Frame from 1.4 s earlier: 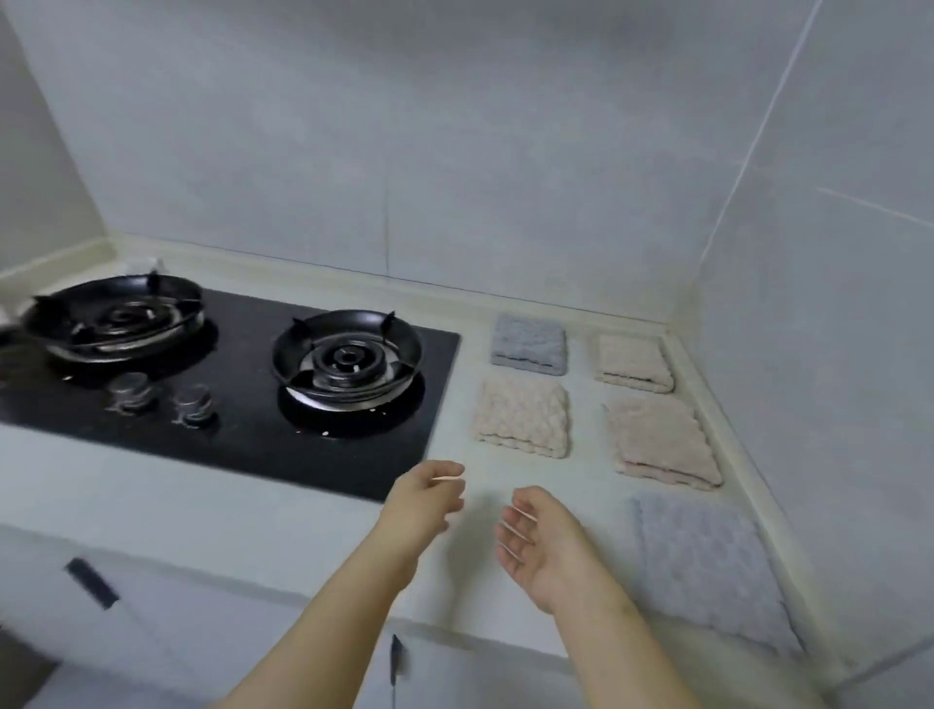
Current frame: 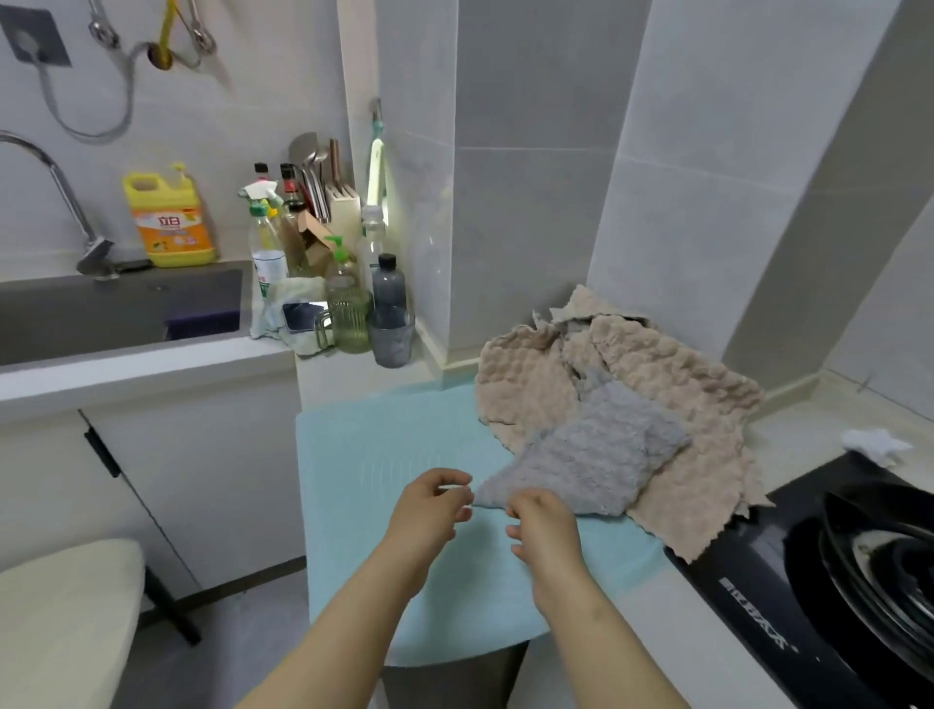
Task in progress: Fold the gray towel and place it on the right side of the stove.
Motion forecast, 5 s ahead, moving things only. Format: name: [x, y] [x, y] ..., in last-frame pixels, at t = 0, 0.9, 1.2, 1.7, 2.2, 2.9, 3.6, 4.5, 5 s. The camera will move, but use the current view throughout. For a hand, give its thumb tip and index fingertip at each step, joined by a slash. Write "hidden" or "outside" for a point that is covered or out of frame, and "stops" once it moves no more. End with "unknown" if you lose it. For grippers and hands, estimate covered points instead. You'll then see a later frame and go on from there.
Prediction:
gray towel: [595, 450] [536, 449] [484, 476] [417, 420] [409, 437] [404, 438] [426, 460] stops
left hand: [467, 490]/[474, 480] [472, 451]/[473, 467] [441, 473]/[461, 459] [391, 405]/[401, 399] [400, 414]/[418, 402] [382, 395]/[396, 383] [411, 395]/[426, 401] [419, 394]/[444, 373] [412, 396]/[430, 385]
right hand: [514, 503]/[507, 499] [476, 488]/[472, 478] [423, 518]/[428, 509] [404, 414]/[390, 412] [397, 440]/[391, 445] [374, 439]/[408, 416] [434, 419]/[461, 410] [455, 475]/[472, 459] [434, 490]/[469, 496]

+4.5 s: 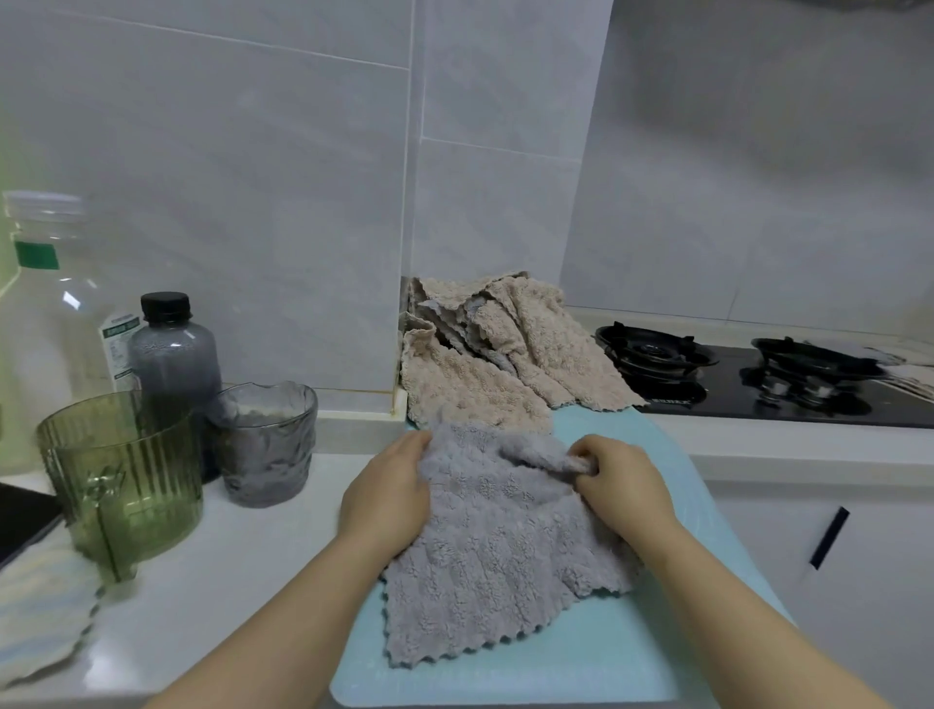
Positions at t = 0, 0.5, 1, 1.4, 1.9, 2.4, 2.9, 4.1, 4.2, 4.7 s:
gray towel: [496, 534] [500, 525] [509, 517] [506, 511] [520, 508] [528, 588] [516, 579] [534, 587] [534, 589] [550, 576]
left hand: [419, 466]/[427, 415] [430, 468]/[438, 436] [497, 682]/[498, 560] [489, 638]/[498, 564] [427, 560]/[448, 551] [459, 460]/[464, 463] [456, 463]/[460, 451] outside/[443, 658] outside/[442, 659] [409, 594]/[390, 608]
right hand: [585, 471]/[569, 449] [610, 492]/[622, 466] [579, 605]/[593, 572] [591, 561]/[587, 553] [680, 537]/[658, 548] [644, 467]/[624, 459] [572, 457]/[594, 473] outside/[613, 635] outside/[612, 628] [761, 624]/[732, 634]

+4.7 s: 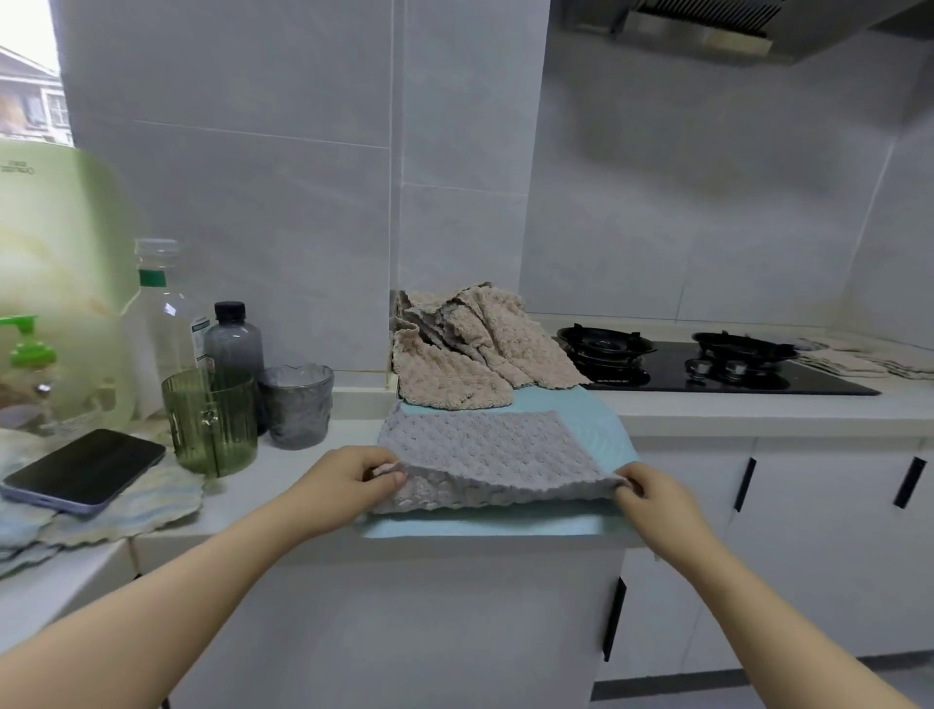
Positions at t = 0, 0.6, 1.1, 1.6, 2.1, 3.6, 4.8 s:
gray towel: [489, 460] [496, 471] [482, 472] [480, 474] [501, 448] [463, 437] [447, 452]
left hand: [401, 475]/[389, 488] [406, 411]/[406, 421] [395, 422]/[390, 432] [399, 427]/[390, 431] [427, 405]/[408, 392] [409, 405]/[405, 406] [437, 433]/[433, 414]
right hand: [622, 486]/[606, 495] [593, 437]/[604, 456] [565, 434]/[566, 439] [564, 436]/[573, 453] [583, 400]/[587, 392] [496, 372]/[502, 378] [456, 427]/[463, 402]

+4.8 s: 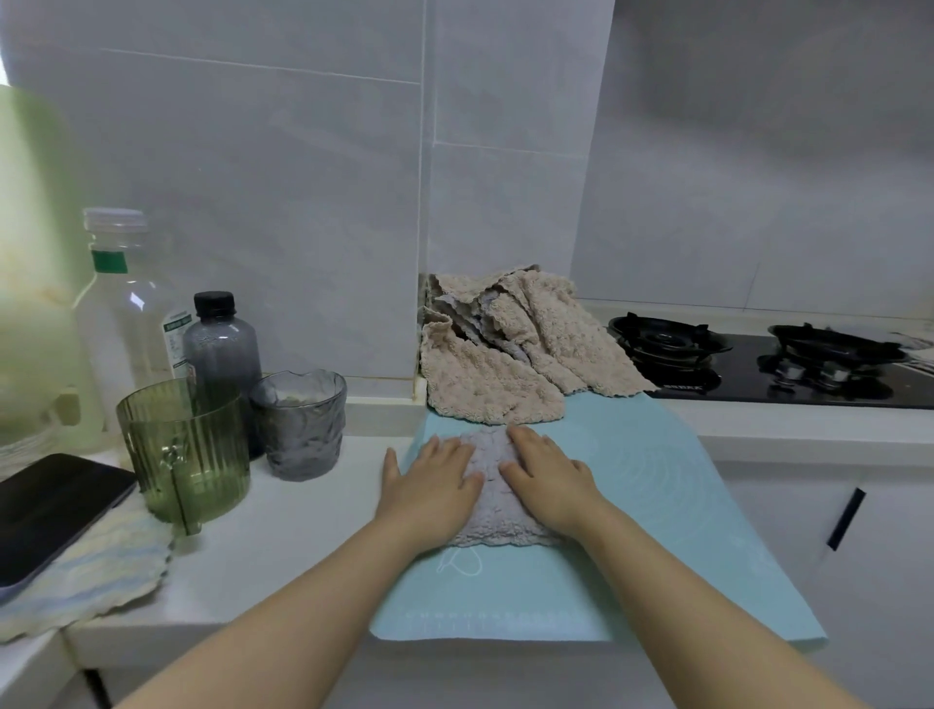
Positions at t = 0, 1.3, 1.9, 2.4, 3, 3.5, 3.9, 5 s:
gray towel: [489, 490] [486, 484] [493, 450] [491, 451] [656, 412] outside outside outside
left hand: [476, 464]/[469, 435] [457, 464]/[452, 439] [464, 475]/[436, 456] [459, 490]/[425, 499] [605, 439]/[618, 417] outside outside outside
right hand: [500, 456]/[508, 420] [518, 461]/[525, 448] [514, 462]/[532, 437] [521, 498]/[534, 498] [697, 456]/[694, 469] outside outside outside

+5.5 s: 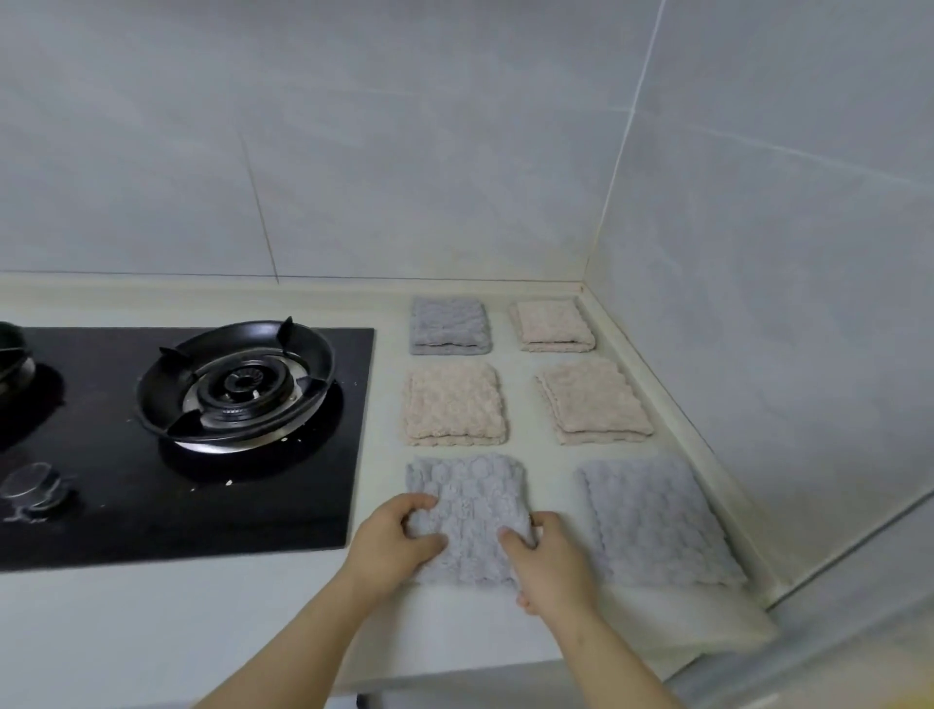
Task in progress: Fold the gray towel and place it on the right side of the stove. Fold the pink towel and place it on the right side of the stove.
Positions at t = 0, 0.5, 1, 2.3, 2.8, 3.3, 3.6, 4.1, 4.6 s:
gray towel: [467, 517] [473, 518] [453, 536] hidden hidden hidden hidden hidden hidden
left hand: [445, 538]/[437, 503] [438, 541]/[431, 500] [166, 545]/[180, 523] unknown
right hand: [504, 524]/[518, 531] [504, 529]/[523, 531] [281, 540]/[270, 547] outside outside outside outside outside outside

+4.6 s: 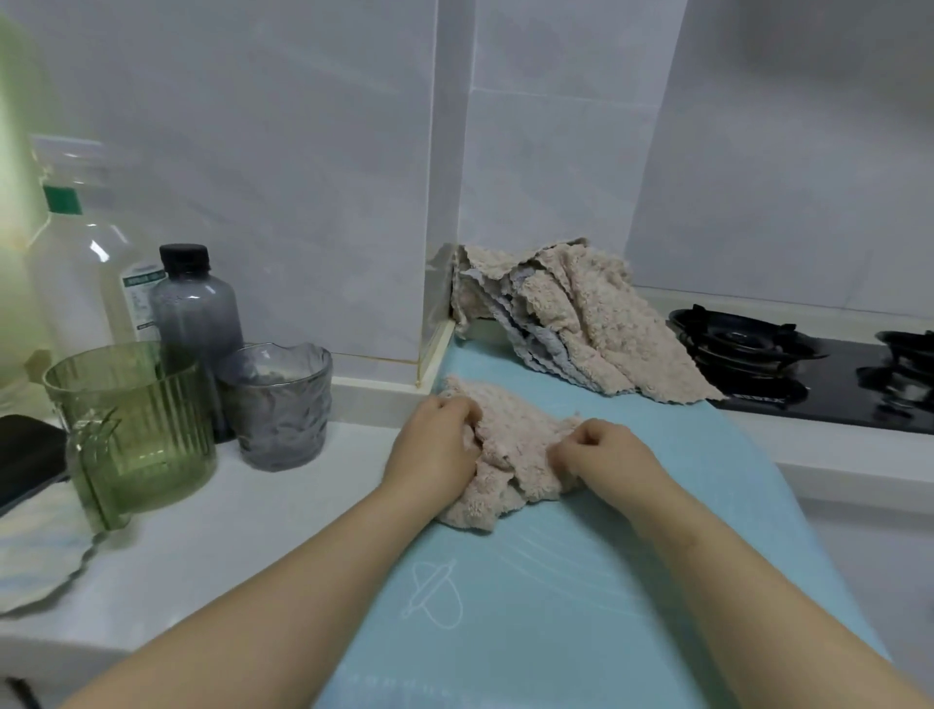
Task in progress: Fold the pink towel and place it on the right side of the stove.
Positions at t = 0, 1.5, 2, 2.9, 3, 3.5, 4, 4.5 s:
pink towel: [504, 453] [537, 495] [553, 492] [550, 469] [553, 470] [547, 473] [549, 471] [580, 499]
left hand: [466, 439]/[481, 412] [473, 387]/[495, 382] [483, 419]/[487, 401] [455, 458]/[428, 484] [457, 460]/[441, 465] [443, 426]/[439, 433] [468, 455]/[464, 424] [449, 490]/[456, 482]
right hand: [553, 444]/[562, 456] [598, 404]/[567, 396] [638, 423]/[625, 407] [686, 484]/[690, 508] [681, 489]/[689, 496] [673, 472]/[681, 435] [667, 471]/[665, 431] [744, 540]/[738, 510]

